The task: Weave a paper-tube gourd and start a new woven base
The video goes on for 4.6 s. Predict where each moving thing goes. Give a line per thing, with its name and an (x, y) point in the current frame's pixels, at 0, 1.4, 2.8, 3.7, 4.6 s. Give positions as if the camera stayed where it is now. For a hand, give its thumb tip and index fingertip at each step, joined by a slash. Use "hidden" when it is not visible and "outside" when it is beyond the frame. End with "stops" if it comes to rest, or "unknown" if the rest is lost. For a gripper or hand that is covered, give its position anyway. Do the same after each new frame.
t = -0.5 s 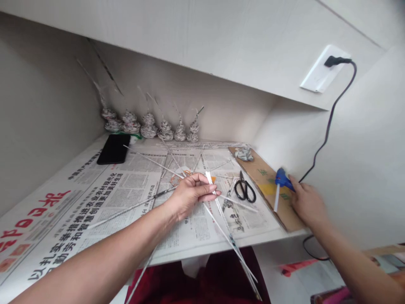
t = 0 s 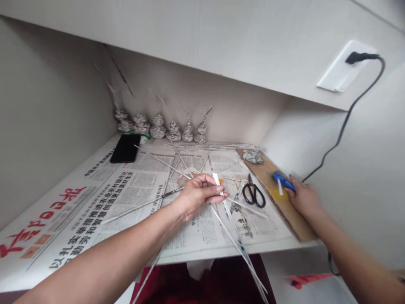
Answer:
blue hot glue gun: (283, 182) (275, 185) stops
right hand: (287, 185)/(289, 176) (227, 189)/(228, 189) (226, 192)/(225, 192) (224, 193)/(225, 191) (221, 194)/(223, 197)

